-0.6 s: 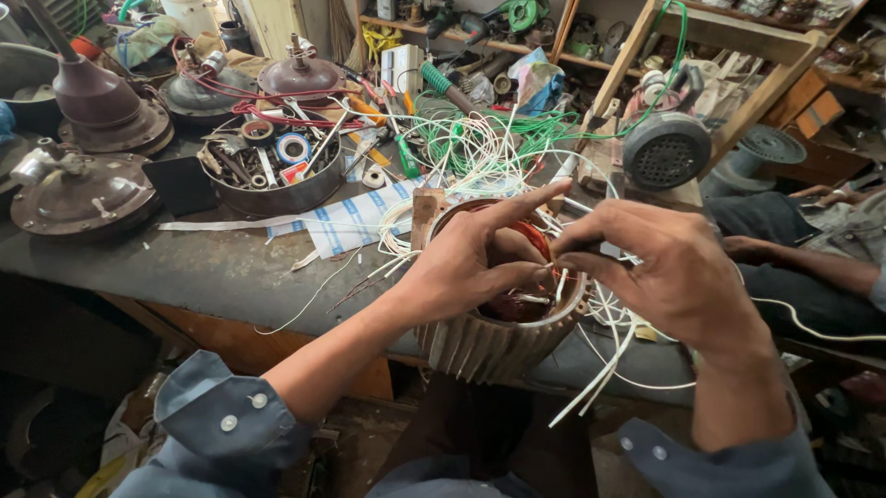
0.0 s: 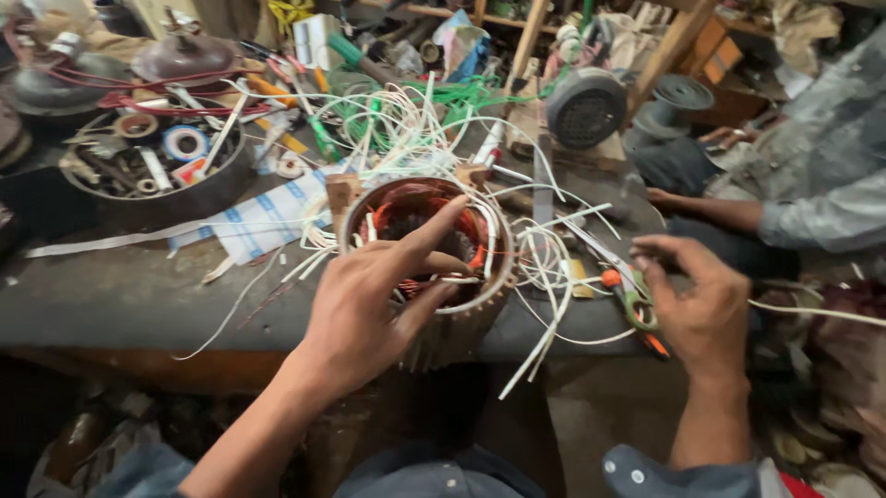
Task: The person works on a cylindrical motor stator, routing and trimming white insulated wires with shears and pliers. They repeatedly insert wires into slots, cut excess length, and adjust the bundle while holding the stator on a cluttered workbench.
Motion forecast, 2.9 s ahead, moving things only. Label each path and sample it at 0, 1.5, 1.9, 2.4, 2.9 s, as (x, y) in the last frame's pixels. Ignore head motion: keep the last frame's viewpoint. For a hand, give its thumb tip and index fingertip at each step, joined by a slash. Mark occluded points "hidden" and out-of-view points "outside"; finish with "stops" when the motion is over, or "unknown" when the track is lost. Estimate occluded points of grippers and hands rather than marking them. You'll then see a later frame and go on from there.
green-handled scissors: (623, 284) (692, 365) (687, 389) hidden hidden
white insulating sleeve piece: hidden (661, 337) (655, 372) (599, 363) (579, 390)
left hand: (449, 292)/(456, 195) (606, 368)/(649, 326) (632, 399)/(653, 341) (620, 382)/(641, 374) (639, 384)/(653, 367)
right hand: (643, 257)/(645, 237) (710, 419)/(717, 364) (678, 445)/(684, 397) unknown

